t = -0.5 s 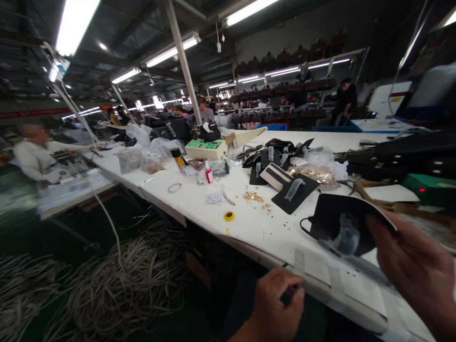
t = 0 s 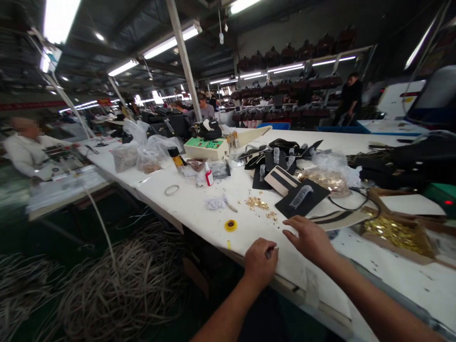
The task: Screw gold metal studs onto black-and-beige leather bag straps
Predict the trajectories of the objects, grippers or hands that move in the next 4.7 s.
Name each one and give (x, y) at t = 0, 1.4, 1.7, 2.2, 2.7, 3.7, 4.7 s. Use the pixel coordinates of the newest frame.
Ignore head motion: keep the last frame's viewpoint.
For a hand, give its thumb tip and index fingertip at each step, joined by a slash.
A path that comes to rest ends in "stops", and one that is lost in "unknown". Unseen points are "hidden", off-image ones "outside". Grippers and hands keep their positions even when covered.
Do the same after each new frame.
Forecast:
small gold metal stud: hidden (271, 238) (271, 238) (270, 239) (273, 239) (241, 238) hidden
left hand: (276, 253)/(279, 250) (272, 242)/(271, 241) (271, 242)/(269, 241) (270, 246)/(270, 235) (271, 243)/(270, 236) (239, 241)/(243, 237) (220, 211)/(223, 210)
right hand: (288, 231)/(285, 225) (274, 237)/(268, 239) (274, 238)/(268, 242) (273, 239)/(271, 245) (276, 238)/(271, 243) (244, 215)/(246, 216) (230, 210)/(231, 213)

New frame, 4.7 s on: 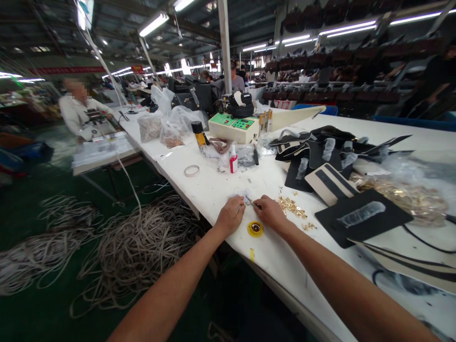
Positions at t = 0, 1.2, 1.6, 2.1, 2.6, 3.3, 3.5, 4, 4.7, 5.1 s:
thin pointed hand tool: (254, 204) (254, 201) (263, 208) (279, 219) (306, 249) (271, 234) (271, 232) (281, 230) (279, 238) (278, 239)
small gold metal stud: hidden hidden hidden hidden (246, 216) (255, 243) (254, 243) (257, 242) stops
left hand: (244, 206)/(246, 205) (246, 203)/(249, 203) (248, 204)/(250, 205) (245, 202)/(248, 201) (244, 218)/(246, 217) (255, 250)/(259, 243) (255, 249)/(260, 244) (258, 246)/(260, 241) (262, 246)/(263, 242) (261, 246)/(263, 243)
right hand: (255, 206)/(254, 209) (254, 202)/(252, 204) (257, 206)/(254, 207) (279, 222)/(272, 215) (302, 250)/(296, 237) (267, 237)/(263, 229) (266, 237)/(263, 228) (281, 230)/(277, 225) (277, 236)/(274, 236) (276, 236)/(274, 236)

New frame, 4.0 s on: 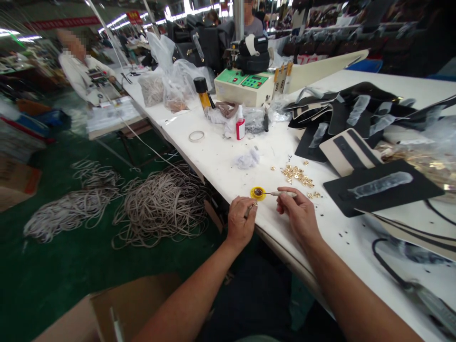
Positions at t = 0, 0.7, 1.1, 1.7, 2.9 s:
thin pointed hand tool: (281, 194) (278, 201) (277, 202) (279, 202) (306, 188)
small gold metal stud: (255, 203) (259, 204) (259, 204) (264, 206) (272, 204)
left hand: (256, 207)/(259, 203) (260, 208)/(262, 205) (260, 208)/(262, 205) (262, 209)/(264, 208) (274, 168)/(274, 163)
right hand: (282, 193)/(278, 190) (277, 199)/(274, 200) (276, 200)/(273, 200) (277, 200)/(274, 203) (312, 181)/(306, 184)

